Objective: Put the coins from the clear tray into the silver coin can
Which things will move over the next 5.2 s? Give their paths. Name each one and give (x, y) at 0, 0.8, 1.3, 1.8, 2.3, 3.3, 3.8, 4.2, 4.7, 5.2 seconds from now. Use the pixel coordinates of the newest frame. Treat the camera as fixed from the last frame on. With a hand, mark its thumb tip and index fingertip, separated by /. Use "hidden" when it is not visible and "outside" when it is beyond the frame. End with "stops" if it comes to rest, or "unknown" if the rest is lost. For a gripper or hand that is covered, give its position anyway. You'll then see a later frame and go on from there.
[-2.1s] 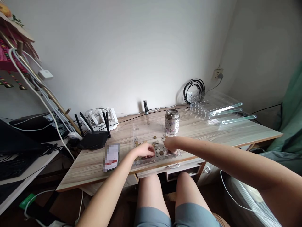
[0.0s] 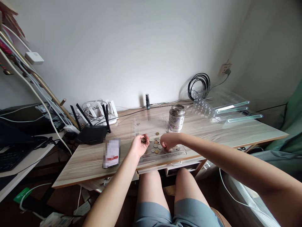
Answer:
handful of mixed coins: (144, 139) (152, 140) (152, 140) (158, 139) (150, 122) (150, 125) stops
left hand: (145, 137)/(145, 134) (153, 137)/(155, 135) (153, 137)/(154, 135) (157, 134)/(160, 133) (152, 120)/(155, 118) (152, 119)/(154, 120) (155, 124)/(156, 121) (155, 123)/(156, 121) (152, 120)/(153, 119) (152, 123)/(154, 119)
right hand: (169, 150)/(166, 150) (171, 152)/(168, 148) (174, 152)/(170, 152) (159, 133)/(157, 135) (178, 105)/(177, 105) (156, 119)/(153, 120) (177, 106)/(175, 106) (156, 121)/(153, 121) (166, 108)/(164, 108) (171, 105)/(170, 104)

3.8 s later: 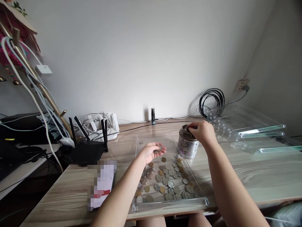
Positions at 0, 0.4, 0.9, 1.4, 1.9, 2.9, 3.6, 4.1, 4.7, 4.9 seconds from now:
left hand: (161, 149)/(163, 145) (162, 147)/(162, 145) (158, 143)/(159, 142) (158, 147)/(160, 142) (158, 145)/(159, 140) (160, 143)/(162, 143) (159, 149)/(161, 144) (160, 144)/(161, 143) (160, 150)/(165, 146) (161, 149)/(165, 145)
right hand: (189, 127)/(187, 127) (163, 145)/(159, 145) (176, 130)/(173, 130) (183, 127)/(181, 125) (177, 131)/(173, 130) (165, 141)/(162, 142) (189, 128)/(188, 128) (168, 136)/(166, 135) (189, 125)/(188, 125) (192, 127)/(191, 128)

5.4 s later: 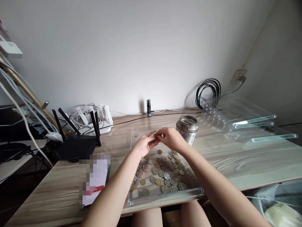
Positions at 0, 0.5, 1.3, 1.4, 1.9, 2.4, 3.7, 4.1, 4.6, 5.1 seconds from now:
brass coin: hidden (154, 138) (156, 139) (155, 141) (188, 119) hidden hidden hidden hidden hidden
left hand: (155, 137)/(157, 131) (150, 132)/(159, 134) (151, 132)/(159, 135) (151, 132)/(158, 134) (154, 140)/(160, 136) (151, 132)/(159, 134) (150, 133)/(158, 135) (148, 131)/(156, 133) (144, 128)/(155, 130) (153, 137)/(158, 136)
right hand: (159, 136)/(157, 137) (187, 120)/(185, 118) (161, 133)/(159, 132) (157, 139)/(153, 138) (189, 117)/(188, 118) (169, 125)/(167, 125) (189, 120)/(190, 120) (179, 119)/(177, 117) (153, 143)/(151, 144) (163, 127)/(161, 129)

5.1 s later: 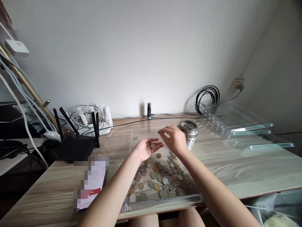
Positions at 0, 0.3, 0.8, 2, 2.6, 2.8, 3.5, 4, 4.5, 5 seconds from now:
left hand: (153, 139)/(158, 139) (151, 136)/(158, 138) (146, 131)/(158, 133) (149, 136)/(153, 136) (154, 140)/(157, 140) (154, 141)/(158, 142) (156, 167)/(158, 164) (151, 157)/(156, 158) (155, 165)/(155, 159) (156, 165)/(157, 160)
right hand: (163, 131)/(162, 132) (187, 122)/(187, 123) (165, 136)/(162, 133) (161, 154)/(160, 152) (165, 163)/(161, 160) (165, 168)/(162, 165) (172, 192)/(163, 184) (164, 178)/(160, 175) (188, 191)/(182, 186) (186, 187)/(184, 185)

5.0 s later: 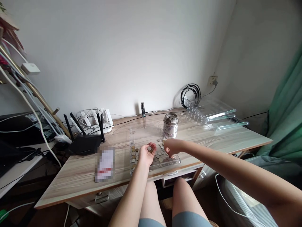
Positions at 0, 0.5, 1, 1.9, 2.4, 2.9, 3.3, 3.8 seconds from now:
handful of mixed coins: (150, 149) (149, 151) (149, 149) (150, 149) (144, 150) (145, 151) (146, 151) (149, 143)
left hand: (149, 146)/(150, 142) (148, 143)/(147, 146) (148, 144)/(149, 145) (147, 144)/(149, 144) (142, 146)/(143, 145) (144, 145)/(145, 144) (145, 146)/(146, 144) (148, 138)/(150, 136)
right hand: (170, 156)/(169, 155) (167, 157)/(164, 157) (169, 160)/(168, 161) (155, 146)/(155, 146) (157, 157)/(157, 155) (171, 159)/(169, 162) (175, 159)/(172, 160) (160, 143)/(158, 142)

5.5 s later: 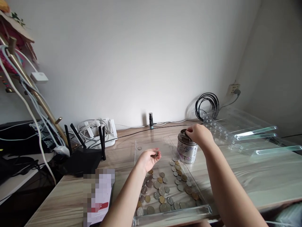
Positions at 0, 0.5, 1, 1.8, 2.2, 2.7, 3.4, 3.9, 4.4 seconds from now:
small metal coin: hidden hidden hidden hidden hidden (157, 147) (189, 131) hidden hidden
left hand: (156, 154)/(158, 149) (155, 145)/(156, 150) (154, 153)/(156, 149) (155, 144)/(157, 149) (156, 152)/(158, 149) (158, 147)/(158, 150) (156, 152)/(157, 148) (159, 146)/(159, 150) (159, 151)/(159, 150)
right hand: (187, 131)/(186, 132) (154, 147)/(155, 152) (187, 130)/(185, 129) (156, 145)/(155, 148) (189, 131)/(187, 130) (164, 140)/(161, 140) (192, 133)/(188, 132) (156, 146)/(154, 149) (187, 131)/(186, 131)

